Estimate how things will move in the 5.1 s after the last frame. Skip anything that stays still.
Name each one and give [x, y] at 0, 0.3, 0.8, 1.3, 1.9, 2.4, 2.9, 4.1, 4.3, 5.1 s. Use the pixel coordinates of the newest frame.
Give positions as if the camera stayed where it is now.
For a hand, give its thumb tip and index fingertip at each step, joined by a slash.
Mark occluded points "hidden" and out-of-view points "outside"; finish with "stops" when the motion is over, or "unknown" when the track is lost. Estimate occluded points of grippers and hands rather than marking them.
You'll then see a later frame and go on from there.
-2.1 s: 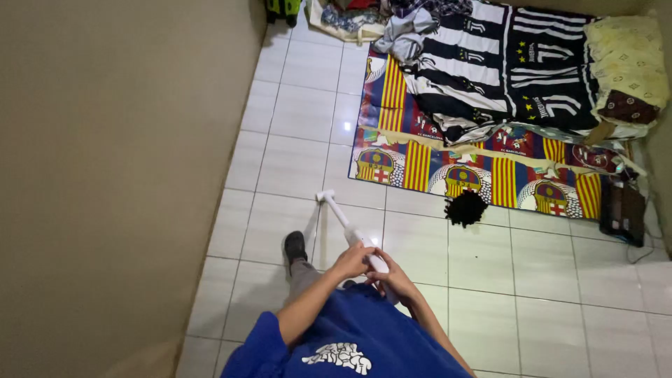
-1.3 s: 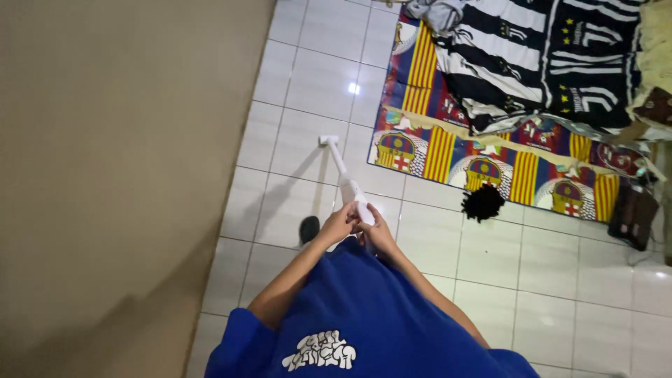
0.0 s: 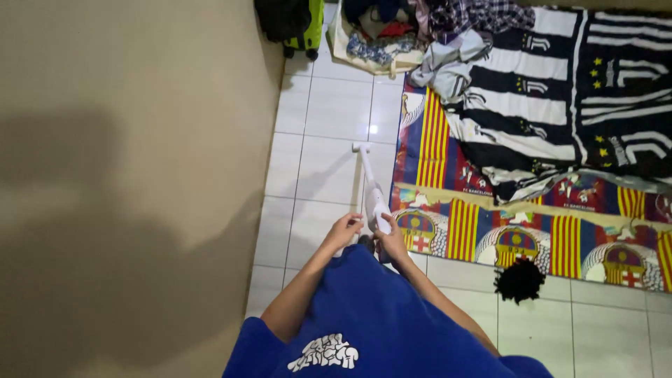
white stick vacuum cleaner: [374, 200] [383, 182] [379, 125] [381, 89] [404, 93] [457, 80] [518, 77] outside outside [611, 39]
left hand: [363, 224]/[364, 217] [377, 199]/[378, 194] [379, 141]/[382, 141] [381, 108]/[375, 106] [403, 114]/[399, 118] [455, 91]/[459, 112] [524, 83]/[526, 100] [566, 29]/[563, 42] [573, 25]/[571, 41] [620, 60]/[617, 71]
right hand: [376, 234]/[382, 216] [386, 213]/[391, 196] [375, 152]/[384, 138] [368, 120]/[379, 107] [393, 125]/[406, 110] [465, 107]/[466, 95] [541, 102]/[537, 89] [585, 31]/[589, 22] [585, 29]/[590, 19] [632, 61]/[619, 61]

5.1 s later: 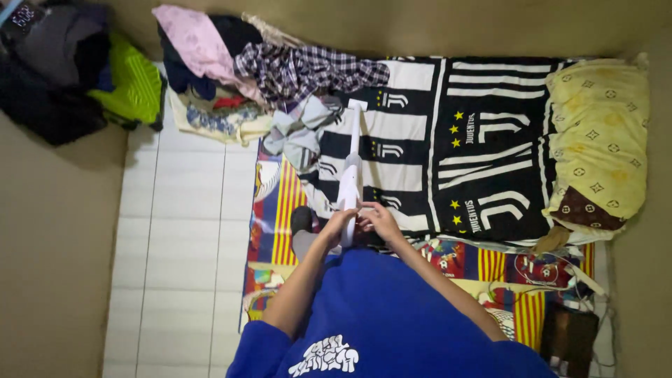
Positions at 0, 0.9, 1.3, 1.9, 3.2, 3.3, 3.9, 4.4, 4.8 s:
white stick vacuum cleaner: [350, 181] [353, 307] [355, 344] [381, 305] [429, 190] [429, 200] [446, 317] [488, 340] [537, 298]
left hand: [355, 209]/[360, 215] [365, 368]/[347, 337] outside outside/[396, 353] [461, 239]/[445, 236] [459, 252]/[446, 245] outside outside [528, 338]/[517, 337]
right hand: [364, 211]/[362, 205] [365, 301]/[369, 323] [367, 308]/[344, 320] [391, 273]/[369, 278] [425, 178]/[417, 188] [423, 186]/[418, 192] [425, 284]/[418, 293] [475, 297]/[459, 304] [535, 269]/[517, 269]

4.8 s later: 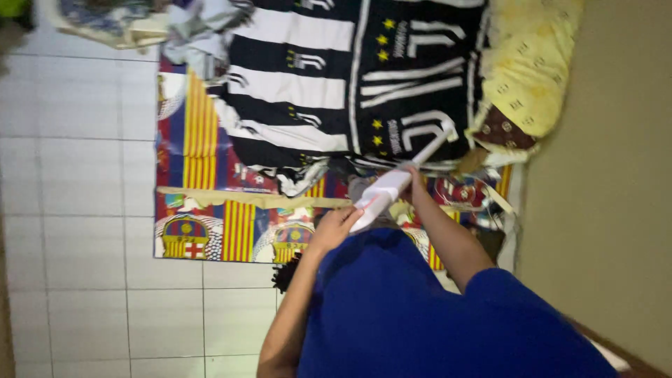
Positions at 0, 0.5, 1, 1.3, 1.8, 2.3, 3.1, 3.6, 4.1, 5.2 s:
white stick vacuum cleaner: [393, 184] [375, 154] [293, 187] [283, 206] [346, 118] [365, 52] [315, 155] [309, 207] [337, 131] [320, 71]
left hand: [360, 213]/[358, 216] [345, 170]/[342, 182] [260, 236]/[270, 248] [248, 269]/[267, 278] [334, 170]/[330, 180] [368, 80]/[363, 96] [305, 197]/[312, 206] [304, 268]/[311, 275] [351, 186]/[341, 188] [333, 105]/[330, 109]
right hand: [404, 160]/[392, 164] [385, 134]/[378, 140] [298, 160]/[297, 168] [283, 178]/[287, 182] [348, 96]/[348, 106] [366, 33]/[363, 42] [315, 137]/[316, 148] [306, 182]/[304, 188] [336, 110]/[330, 120] [318, 57]/[317, 58]

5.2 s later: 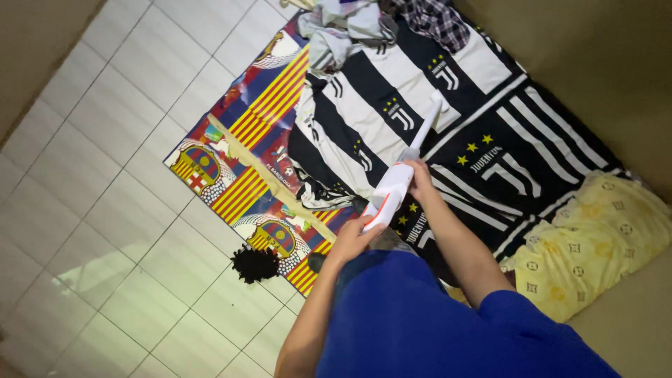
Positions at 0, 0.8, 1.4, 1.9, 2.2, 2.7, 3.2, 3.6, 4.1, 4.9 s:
white stick vacuum cleaner: [397, 178] [259, 335] [191, 371] outside outside outside outside outside [15, 369] outside
left hand: [382, 228]/[379, 222] outside outside outside outside outside outside outside outside outside
right hand: [406, 159]/[404, 156] [263, 295]/[263, 296] [187, 335]/[190, 335] [134, 340]/[146, 338] [123, 358]/[133, 360] [120, 377]/outside outside outside [24, 372]/[40, 346] outside

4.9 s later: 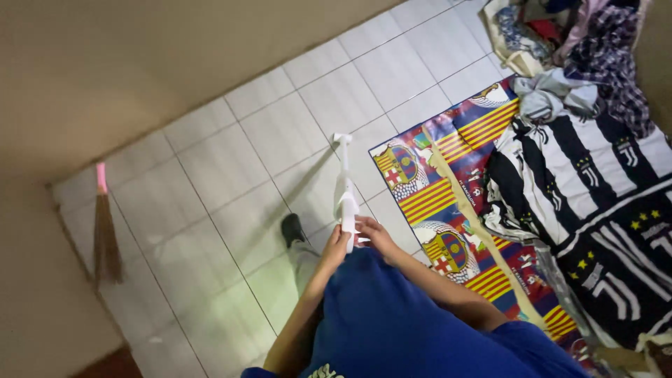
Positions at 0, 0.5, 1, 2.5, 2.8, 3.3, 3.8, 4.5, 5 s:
white stick vacuum cleaner: [346, 197] [308, 160] [291, 161] [285, 36] [278, 19] [299, 4] outside outside outside
left hand: [348, 231]/[351, 225] [301, 184]/[302, 178] [284, 191]/[284, 181] [245, 30]/[253, 41] [240, 5]/[246, 17] [267, 10]/[273, 20] outside outside outside
right hand: [360, 226]/[355, 221] [298, 168]/[292, 173] [280, 172]/[276, 179] [266, 45]/[261, 58] [253, 26]/[247, 38] [274, 8]/[267, 15] outside outside outside

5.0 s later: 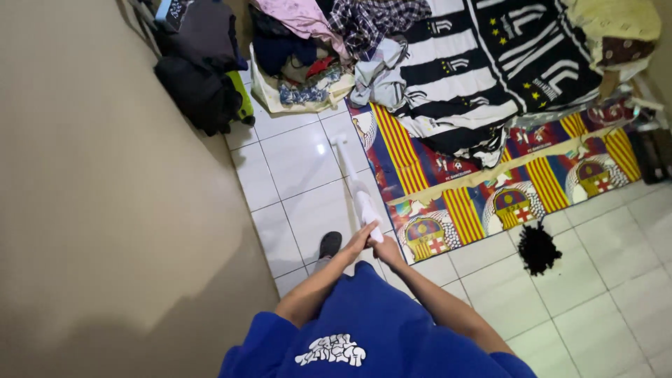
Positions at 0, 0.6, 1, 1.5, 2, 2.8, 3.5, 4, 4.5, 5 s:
white stick vacuum cleaner: [361, 200] [354, 152] [384, 166] [397, 163] [380, 149] [351, 195] [303, 189] [311, 222] [284, 214] [273, 210]
left hand: [378, 219]/[382, 230] [334, 181]/[341, 181] [388, 203]/[381, 166] [410, 187]/[417, 169] [396, 203]/[374, 190] [336, 200]/[324, 194] [297, 252]/[289, 240] [318, 233]/[310, 216] [309, 245]/[300, 227] [306, 264]/[298, 250]
right hand: [367, 238]/[369, 244] [360, 178]/[365, 179] [394, 193]/[404, 185] [415, 199]/[420, 186] [392, 177]/[389, 175] [365, 200]/[373, 213] [315, 203]/[321, 213] [332, 237]/[340, 243] [302, 231]/[307, 240] [292, 228]/[300, 236]

